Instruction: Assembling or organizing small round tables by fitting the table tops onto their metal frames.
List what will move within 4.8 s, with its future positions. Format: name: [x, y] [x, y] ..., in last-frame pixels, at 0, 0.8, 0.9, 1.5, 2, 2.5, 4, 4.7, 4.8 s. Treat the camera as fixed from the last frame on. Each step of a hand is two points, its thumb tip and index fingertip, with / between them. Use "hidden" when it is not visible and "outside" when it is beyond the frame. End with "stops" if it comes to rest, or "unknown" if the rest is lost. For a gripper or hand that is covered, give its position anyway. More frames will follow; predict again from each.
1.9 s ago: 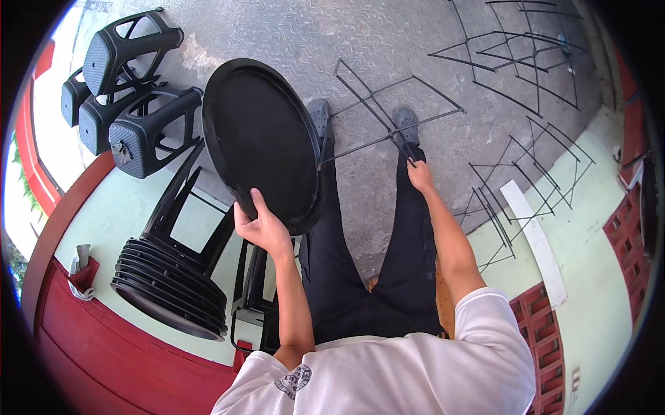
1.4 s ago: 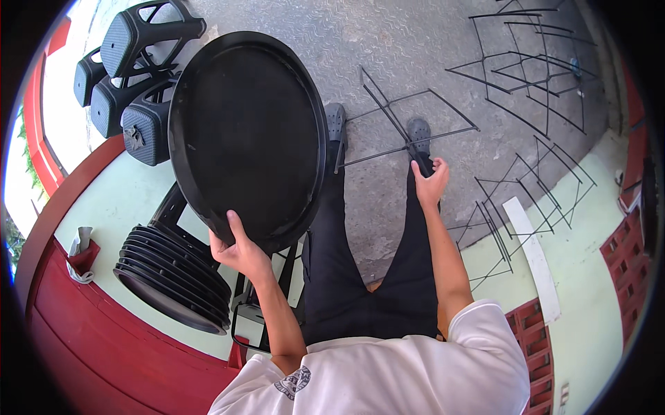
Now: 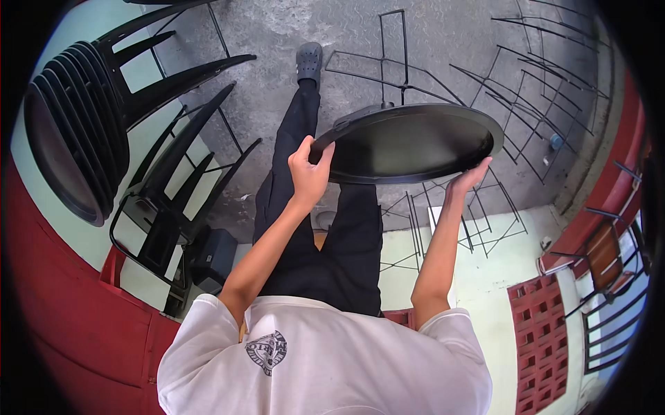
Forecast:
round black tray tabletop: [407, 144] [359, 86] [364, 78] [379, 68] [370, 63] [365, 49] outside outside outside
black metal cross-leg table frame: [395, 88] [395, 88] [395, 88] [395, 88] [395, 88] [395, 88] [390, 59] stops
left hand: [334, 144]/[322, 152] [341, 134]/[332, 135] [344, 125]/[334, 129] [354, 92]/[340, 94] [350, 90]/[339, 89] [346, 83]/[328, 73] [404, 33]/[397, 36] [392, 24]/[392, 28] [393, 25]/[392, 27]
right hand: [494, 161]/[485, 149] [510, 109]/[501, 130] [508, 92]/[499, 114] [502, 60]/[496, 77] [483, 49]/[481, 65] [481, 50]/[480, 75] [458, 52]/[461, 61] [441, 44]/[457, 53] [435, 46]/[455, 50]

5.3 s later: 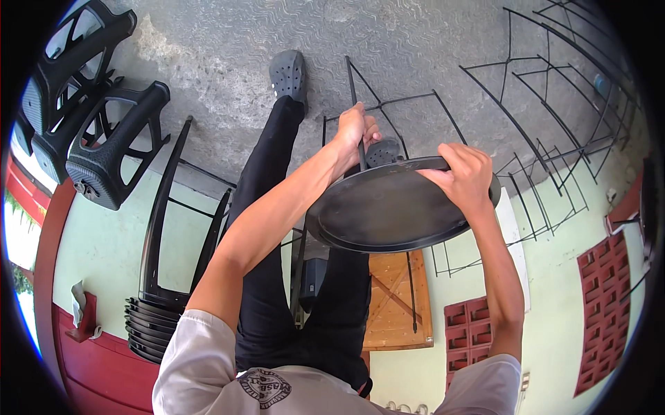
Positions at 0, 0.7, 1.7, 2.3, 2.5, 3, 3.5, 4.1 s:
round black tray tabletop: [400, 204] [455, 285] [562, 168] [563, 184] [580, 179] stops
black metal cross-leg table frame: [387, 119] [387, 130] [386, 144] [384, 154] [387, 157] [429, 207] outside outside
left hand: [363, 106]/[363, 116] [353, 99]/[355, 111] [332, 178]/[325, 175] [338, 191]/[319, 200] [337, 197]/[322, 203] [353, 257]/[360, 253] outside unknown
right hand: [417, 171]/[448, 159] [438, 206]/[469, 198] [551, 207]/[531, 200] [551, 194]/[536, 173] [523, 204]/[513, 192] [456, 265]/[445, 245] outside outside

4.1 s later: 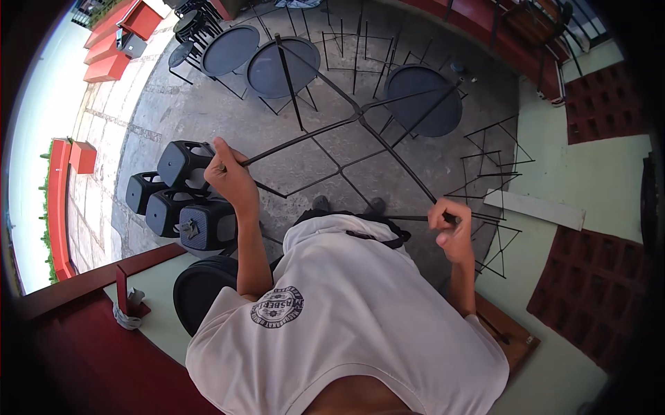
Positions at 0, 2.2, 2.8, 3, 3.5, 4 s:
black metal cross-leg table frame: [351, 137] [353, 137] [348, 134] [338, 138] [342, 154] [343, 165]
left hand: [214, 139]/[242, 166] [168, 239]/[260, 254] [267, 135]/[274, 168] [278, 150]/[284, 175] [306, 158]/[307, 161] [317, 186]/[318, 185]
right hand: [456, 219]/[441, 225] [504, 217]/[472, 235] [444, 113]/[425, 122] [413, 122]/[391, 145] [366, 170]/[377, 177] [362, 186]/[369, 190]

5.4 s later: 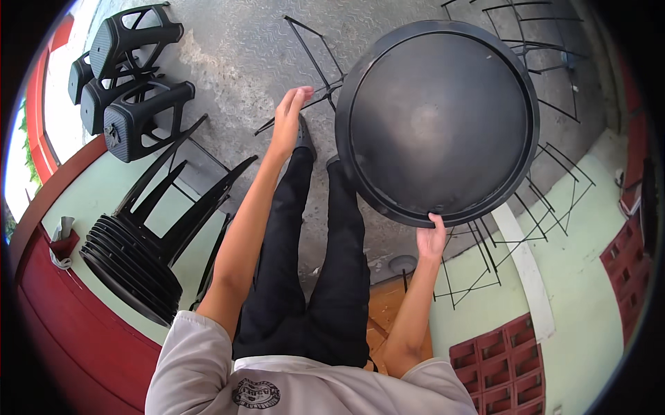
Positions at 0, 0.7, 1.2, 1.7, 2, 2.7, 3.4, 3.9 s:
round black tray tabletop: [436, 123] [355, 120] [364, 102] [349, 99] [358, 96] [283, 105] [351, 94] [345, 94]
left hand: [301, 93]/[309, 90] [280, 160]/[272, 168] [293, 137]/[278, 144] [285, 132]/[276, 133] [286, 126]/[277, 130] [288, 125]/[277, 131] [283, 118]/[273, 131] [281, 117]/[273, 130]
right hand: [429, 213]/[435, 195] [453, 152]/[436, 155] [475, 136]/[457, 141] [471, 128]/[447, 131] [481, 140]/[452, 134] unknown

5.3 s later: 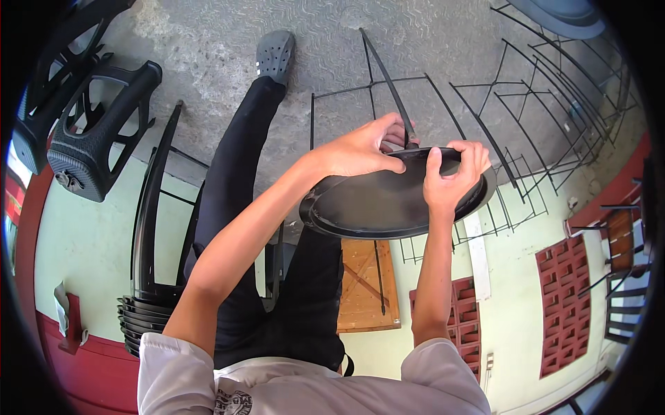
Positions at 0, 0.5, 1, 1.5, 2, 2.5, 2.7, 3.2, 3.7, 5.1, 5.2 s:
round black tray tabletop: [395, 194] [402, 188] [406, 185] [412, 178] [456, 211] [449, 203] [449, 201] [406, 183] [408, 187] [412, 220] [411, 219]
black metal cross-leg table frame: [380, 104] [383, 98] [400, 96] [400, 96] [400, 96] [427, 124] [436, 127] [433, 136] [419, 151] [405, 180] [404, 179]
left hand: [403, 170]/[411, 131] [409, 159]/[395, 136] [385, 155]/[406, 140] [413, 179]/[438, 169] [480, 170]/[475, 165] [473, 161]/[465, 162] [472, 160]/[463, 158] [392, 207]/[415, 190] [366, 217]/[401, 205] [389, 211]/[394, 206] [392, 211]/[397, 206]
right hand: [428, 147]/[447, 147] [428, 135]/[447, 135] [468, 161]/[494, 152] [462, 195]/[459, 185] [464, 207]/[452, 191] [463, 164]/[452, 161] [465, 166]/[453, 166] [424, 192]/[410, 177] [384, 205]/[382, 195] [390, 217]/[390, 206] [389, 215]/[387, 205]

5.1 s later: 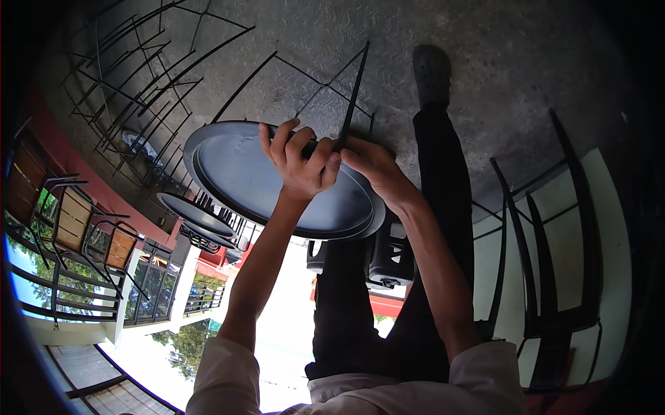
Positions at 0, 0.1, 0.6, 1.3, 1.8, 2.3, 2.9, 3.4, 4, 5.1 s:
round black tray tabletop: [283, 181] [285, 179] [279, 171] [296, 156] [291, 182] [269, 297] [271, 330] [262, 323] [265, 298] [266, 247]
black metal cross-leg table frame: [320, 93] [322, 92] [271, 89] hidden hidden hidden hidden hidden hidden hidden
left hand: [338, 150]/[331, 141] [334, 149]/[329, 136] [283, 189]/[254, 180] [255, 189]/[259, 192] [269, 203]/[287, 210] [293, 305]/[302, 298] [301, 336]/[304, 330] [293, 334]/[299, 329] [292, 309]/[294, 305] [288, 257]/[292, 253]
right hand: [342, 153]/[330, 154] [341, 155]/[333, 157] [346, 149]/[348, 117] [348, 116]/[382, 92] [300, 133]/[347, 106] [211, 291]/[215, 278] [226, 330]/[221, 317] [227, 321]/[224, 310] [237, 294]/[235, 285] [240, 240]/[238, 233]

